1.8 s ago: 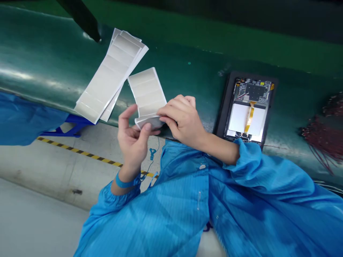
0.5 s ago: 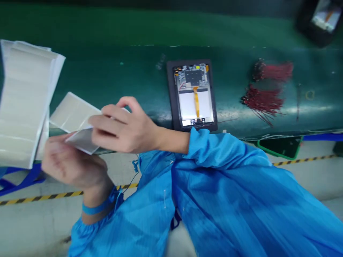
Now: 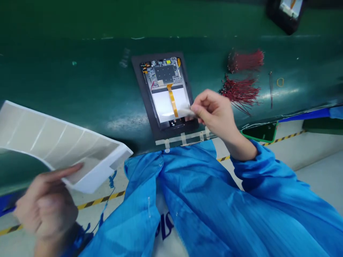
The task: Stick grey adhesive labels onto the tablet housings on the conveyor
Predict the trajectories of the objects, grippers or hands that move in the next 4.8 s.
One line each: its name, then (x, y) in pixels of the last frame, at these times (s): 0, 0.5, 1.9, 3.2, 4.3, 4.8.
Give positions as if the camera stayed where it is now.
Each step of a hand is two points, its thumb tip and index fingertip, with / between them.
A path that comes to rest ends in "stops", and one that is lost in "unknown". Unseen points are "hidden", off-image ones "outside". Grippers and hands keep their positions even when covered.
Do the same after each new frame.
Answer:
white backing sheet of grey labels: (38, 139) (75, 129) stops
grey adhesive label: (180, 112) (176, 127) (169, 125) (173, 123) stops
grey adhesive label: hidden hidden hidden hidden (157, 21) (140, 11)
right hand: (189, 106)/(195, 111) (185, 122)/(187, 125) (181, 121)/(182, 125) (181, 135)/(176, 126) (192, 94)/(187, 98) (192, 94)/(187, 97)

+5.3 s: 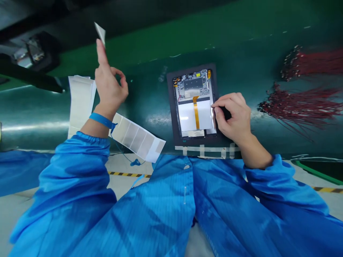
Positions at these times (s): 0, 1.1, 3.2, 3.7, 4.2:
open tablet housing on black tray: (195, 106) (204, 8) outside stops
grey adhesive label: (100, 34) (130, 115) hidden (148, 37) (271, 75)
left hand: (128, 82)/(99, 52) (151, 144)/(127, 117) unknown
right hand: (216, 109)/(212, 110) (195, 51)/(185, 42) (153, 99)/(146, 96) (158, 86)/(157, 58) (206, 114)/(246, 84)

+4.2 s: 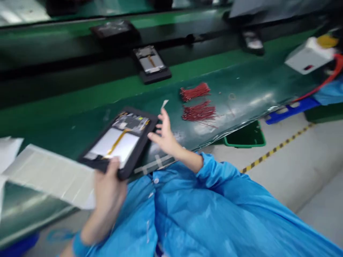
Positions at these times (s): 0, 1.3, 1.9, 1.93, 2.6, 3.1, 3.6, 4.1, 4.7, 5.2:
grey adhesive label: (165, 104) (150, 163) (150, 163) (150, 163) (158, 156) (153, 161) stops
right hand: (147, 135)/(162, 110) (151, 159)/(154, 163) (155, 159)/(157, 163) (155, 159)/(157, 163) (162, 153)/(168, 154) (188, 120)/(187, 121) (181, 121)/(181, 125) (174, 129)/(175, 130) (154, 151)/(154, 153) (163, 160)/(166, 163)

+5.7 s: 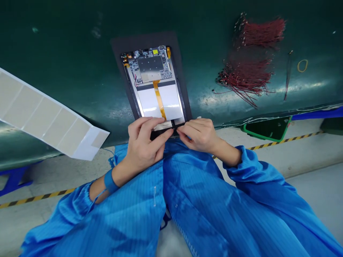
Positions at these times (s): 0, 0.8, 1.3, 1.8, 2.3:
left hand: (163, 136)/(173, 132) (131, 97)/(135, 89) (125, 62)/(123, 64) (93, 47)/(87, 44) (40, 40)/(23, 29)
right hand: (180, 130)/(182, 135) (187, 112)/(181, 108) stops

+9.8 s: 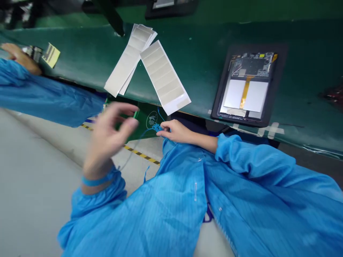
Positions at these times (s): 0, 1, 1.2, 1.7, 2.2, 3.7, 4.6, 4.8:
blue coiled cord: (156, 128) (155, 125) (167, 125) (167, 132) (178, 133) (193, 140) (190, 134) (216, 121)
left hand: (149, 132)/(150, 122) (143, 126)/(146, 124) (160, 132)/(160, 130) (160, 136)/(163, 149) (172, 143)/(169, 144) (180, 142)/(174, 151) (174, 134)/(175, 140) (179, 140)/(180, 144)
right hand: (155, 135)/(164, 136) (159, 137)/(162, 130) (159, 131)/(161, 127) (164, 140)/(172, 129) (185, 127)/(190, 137) (228, 134)/(231, 156) (204, 166)/(209, 170) (227, 157)/(210, 159)

